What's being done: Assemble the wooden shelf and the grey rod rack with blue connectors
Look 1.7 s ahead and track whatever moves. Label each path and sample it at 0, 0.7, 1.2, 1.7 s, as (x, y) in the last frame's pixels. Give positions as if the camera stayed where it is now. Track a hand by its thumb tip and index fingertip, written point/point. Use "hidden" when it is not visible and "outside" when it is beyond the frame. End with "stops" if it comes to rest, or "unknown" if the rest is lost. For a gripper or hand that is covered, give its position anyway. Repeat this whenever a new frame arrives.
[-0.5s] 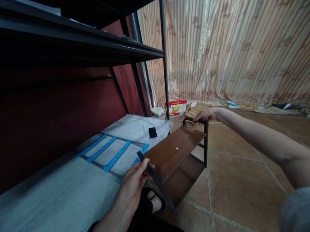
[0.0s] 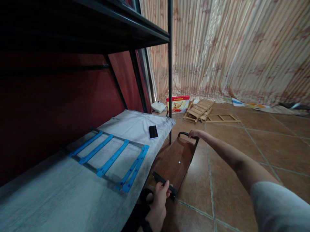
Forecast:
left hand: (170, 180)/(168, 183) (176, 178)/(172, 181) (174, 183)/(172, 184) (177, 182)/(175, 184)
right hand: (187, 136)/(189, 136) (183, 139)/(184, 140) (182, 139)/(180, 139) (179, 138)/(178, 138)

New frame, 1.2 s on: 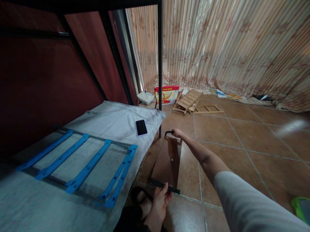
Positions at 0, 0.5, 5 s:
wooden shelf with black metal frame: (168, 162) (166, 161) (129, 188)
grey side frame with blue connectors: (77, 162) (77, 162) (72, 173)
left hand: (167, 184)/(165, 186) (171, 184)/(168, 186) outside
right hand: (173, 135)/(171, 134) (170, 133)/(168, 133) (88, 160)/(96, 158)

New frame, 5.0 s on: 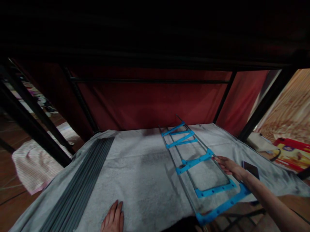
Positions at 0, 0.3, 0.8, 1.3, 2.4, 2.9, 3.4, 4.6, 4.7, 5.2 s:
grey side frame with blue connectors: (191, 155) (174, 158) (168, 161) (171, 162) (167, 160) stops
grey metal rod: hidden hidden hidden hidden (93, 180) (109, 170) (120, 138) (135, 99) (133, 100) (136, 99)
left hand: (119, 216)/(121, 203) (120, 217)/(122, 204) (120, 216)/(122, 204) (116, 214)/(120, 207) (89, 195)/(91, 190) (108, 180)/(109, 183) (134, 149)/(131, 157) (153, 132)/(150, 138) stops
right hand: (214, 159)/(212, 161) (194, 163)/(194, 165) (186, 167)/(186, 170) (187, 171)/(189, 175) (144, 220)/(139, 222) (144, 218)/(138, 217) (165, 161)/(161, 161) (164, 163)/(165, 159) stops

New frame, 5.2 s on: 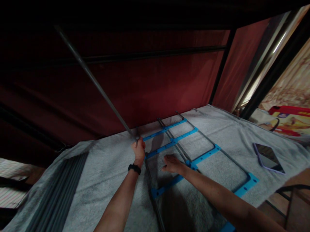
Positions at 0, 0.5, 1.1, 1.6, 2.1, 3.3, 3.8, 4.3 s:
grey metal rod: (101, 90) (108, 87) (113, 93) (111, 87) stops
grey metal rod: hidden hidden hidden hidden (56, 223) (85, 82) (105, 90) (109, 97)
left hand: (142, 138)/(140, 147) (144, 139)/(143, 147) (147, 141)/(146, 144) (68, 225)/(71, 216) outside (129, 117)/(129, 124) (134, 117)/(135, 123) (133, 117)/(136, 124)

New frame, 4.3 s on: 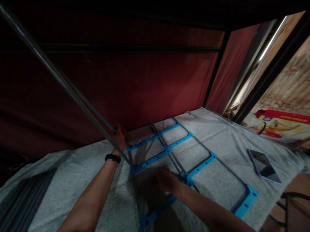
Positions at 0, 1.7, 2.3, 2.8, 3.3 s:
grey metal rod: (85, 99) hidden (100, 82) (101, 86) (105, 90)

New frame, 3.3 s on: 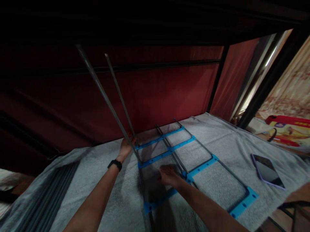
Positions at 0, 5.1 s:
grey side frame with blue connectors: (194, 157) (213, 135)
grey metal rod: (122, 99) (112, 173)
right hand: (159, 182)/(158, 170) (272, 150)/(272, 151)

